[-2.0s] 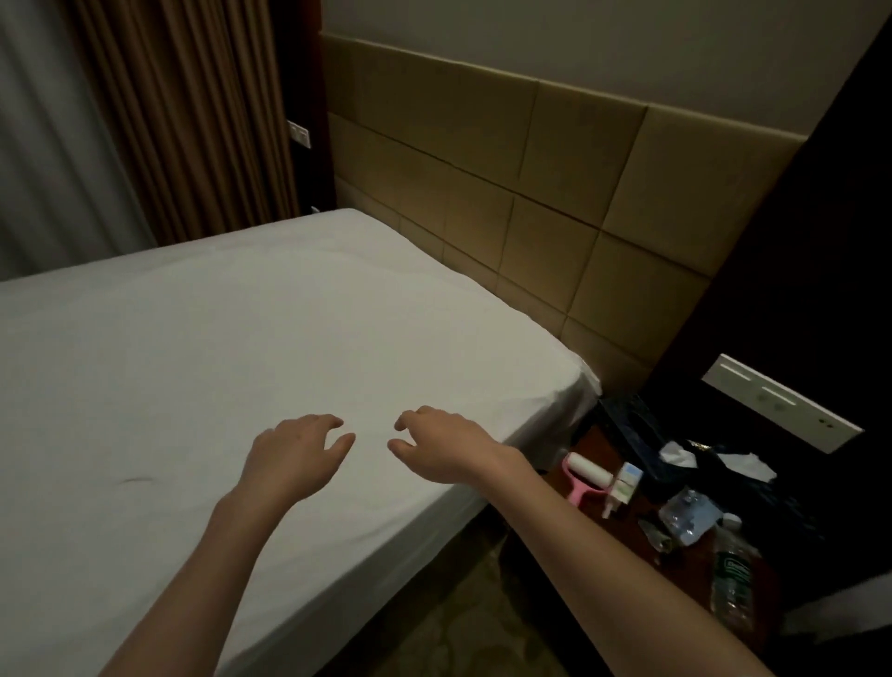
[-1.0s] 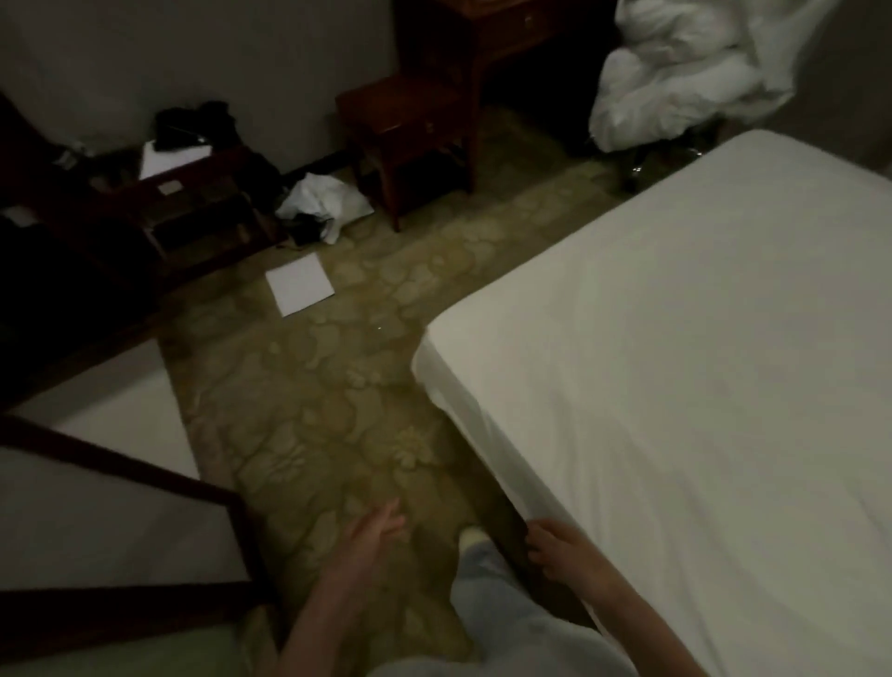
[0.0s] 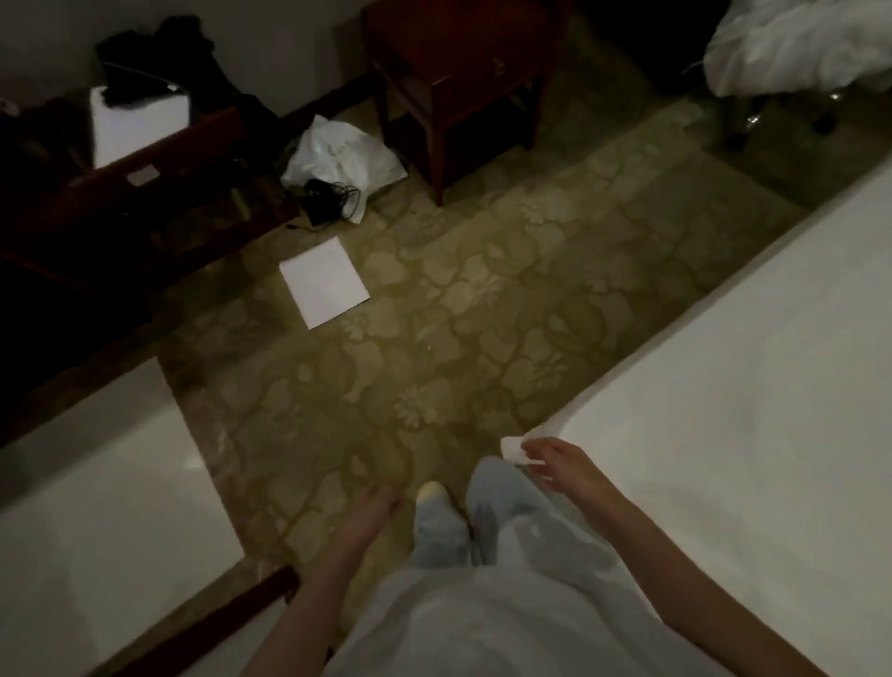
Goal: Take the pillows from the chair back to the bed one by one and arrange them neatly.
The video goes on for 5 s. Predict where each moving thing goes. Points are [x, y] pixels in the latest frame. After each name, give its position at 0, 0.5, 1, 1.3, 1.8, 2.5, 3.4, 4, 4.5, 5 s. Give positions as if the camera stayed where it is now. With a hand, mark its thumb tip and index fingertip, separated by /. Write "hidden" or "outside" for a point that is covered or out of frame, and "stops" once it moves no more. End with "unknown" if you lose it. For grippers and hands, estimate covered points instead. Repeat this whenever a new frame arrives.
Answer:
left hand: [393, 486]/[405, 493] [462, 250]/[468, 269] [499, 126]/[509, 133] [608, 44]/[613, 52] outside outside outside outside outside outside
right hand: [533, 443]/[520, 445] [545, 318]/[536, 322] [627, 140]/[615, 150] [693, 84]/[678, 98] [798, 38]/[782, 46] outside outside outside outside outside

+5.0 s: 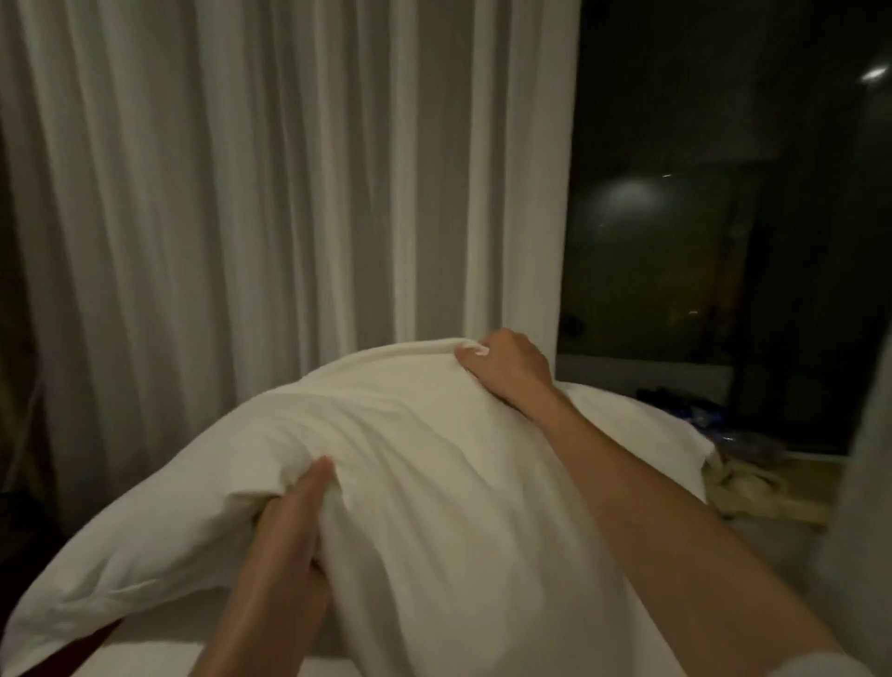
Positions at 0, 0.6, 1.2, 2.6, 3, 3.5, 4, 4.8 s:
white pillow: [425, 496] outside hidden hidden hidden hidden hidden hidden
left hand: [338, 457]/[350, 458] [400, 491]/[450, 477] unknown
right hand: [460, 345]/[475, 360] outside unknown

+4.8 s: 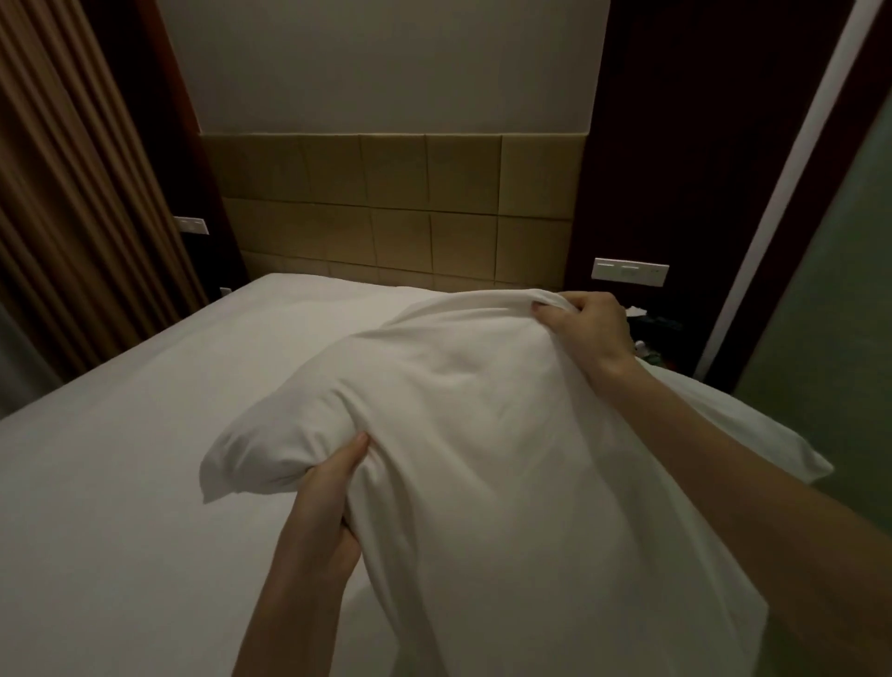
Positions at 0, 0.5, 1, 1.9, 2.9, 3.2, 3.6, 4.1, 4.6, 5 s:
white pillow: [509, 468] [511, 324] [497, 280] [459, 299] [459, 318] [461, 318] [442, 329] [422, 308] [433, 320] [442, 312]
left hand: [374, 431]/[387, 425] [438, 286]/[445, 282] [456, 245]/[455, 246] [427, 280]/[427, 280] [467, 331]/[470, 331] [418, 306]/[414, 322] [388, 300]/[380, 325] [369, 294]/[358, 294] [372, 300]/[359, 301] [456, 292]/[445, 291]
right hand: [531, 297]/[532, 297] [529, 214]/[527, 217] [511, 198]/[509, 203] [458, 250]/[458, 249] [515, 313]/[530, 312] [471, 282]/[470, 279] [429, 278]/[435, 274] [412, 251]/[412, 248] [432, 272]/[432, 270] [466, 285]/[465, 282]

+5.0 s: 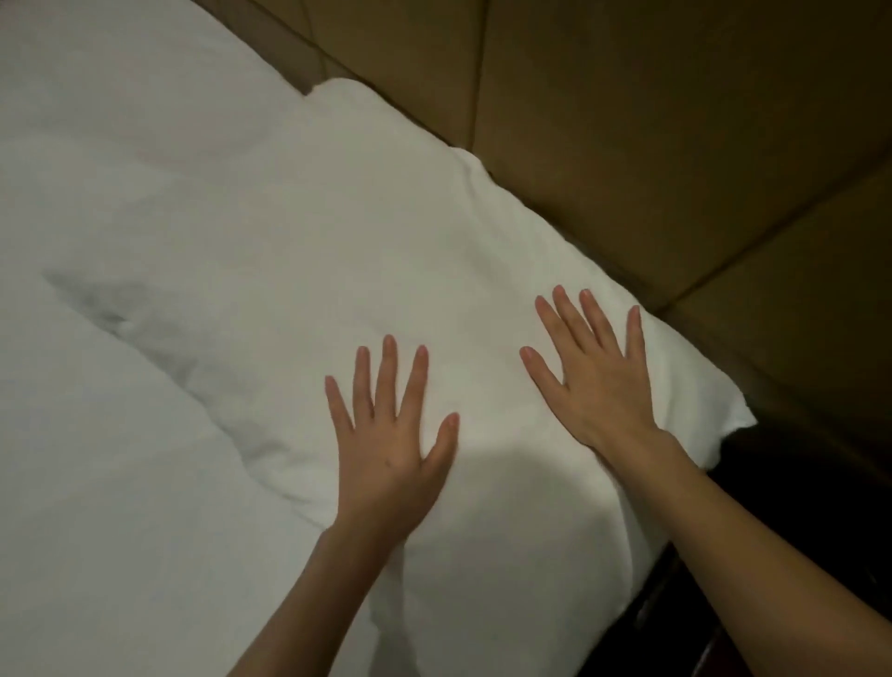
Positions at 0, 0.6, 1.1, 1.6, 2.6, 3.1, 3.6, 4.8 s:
left hand: [448, 410]/[423, 352] [597, 666]/[600, 572] outside unknown
right hand: [528, 347]/[543, 297] [624, 580]/[630, 551] outside/[642, 646] unknown

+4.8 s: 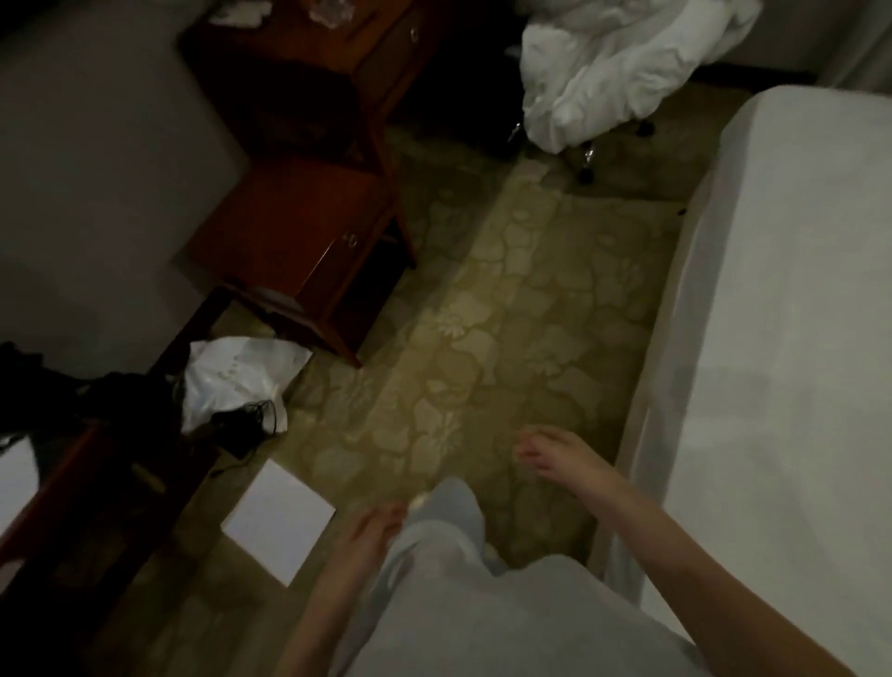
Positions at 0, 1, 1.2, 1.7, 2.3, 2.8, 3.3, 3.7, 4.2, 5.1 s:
left hand: [408, 507]/[411, 509] [528, 70]/[537, 77] [530, 47]/[541, 48] outside outside outside outside outside outside outside
right hand: [525, 431]/[515, 435] [620, 122]/[611, 137] [640, 56]/[631, 72] outside outside outside outside outside outside outside

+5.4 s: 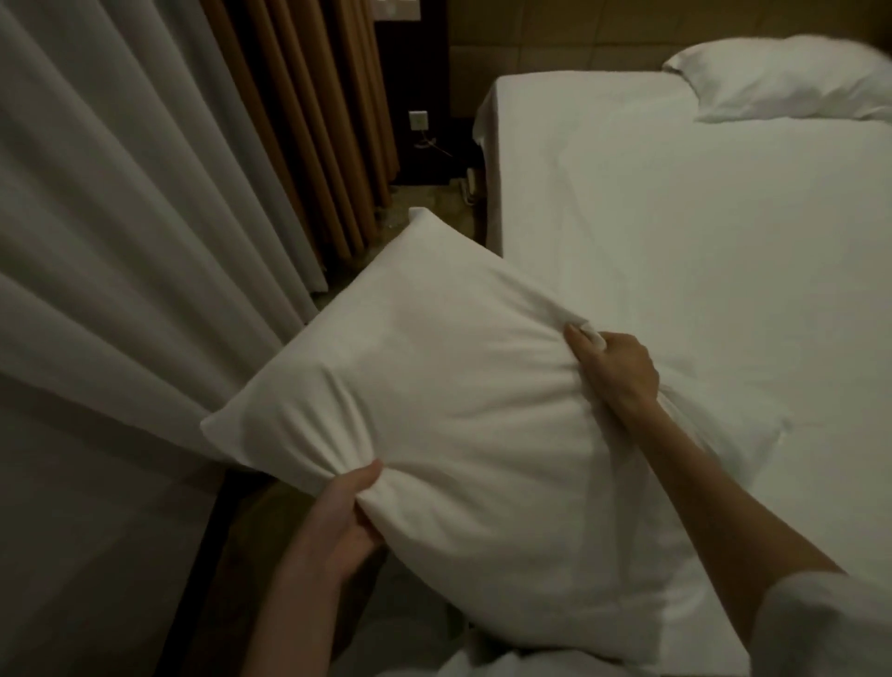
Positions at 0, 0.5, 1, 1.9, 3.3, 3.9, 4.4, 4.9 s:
white pillow: [495, 433] [433, 321] [447, 225] [492, 72] [614, 88] [614, 76] [571, 79] [594, 71]
left hand: [388, 463]/[404, 464] [333, 302]/[348, 309] [375, 194]/[387, 204] [445, 44]/[451, 53] [640, 36]/[636, 37] [591, 29]/[576, 54] [529, 39]/[525, 40] [614, 39]/[621, 37]
right hand: [572, 325]/[579, 361] [500, 224]/[505, 260] [498, 146]/[501, 176] [535, 16]/[532, 37] [637, 76]/[632, 96] [598, 50]/[609, 85] [555, 67]/[564, 93] [632, 63]/[649, 79]

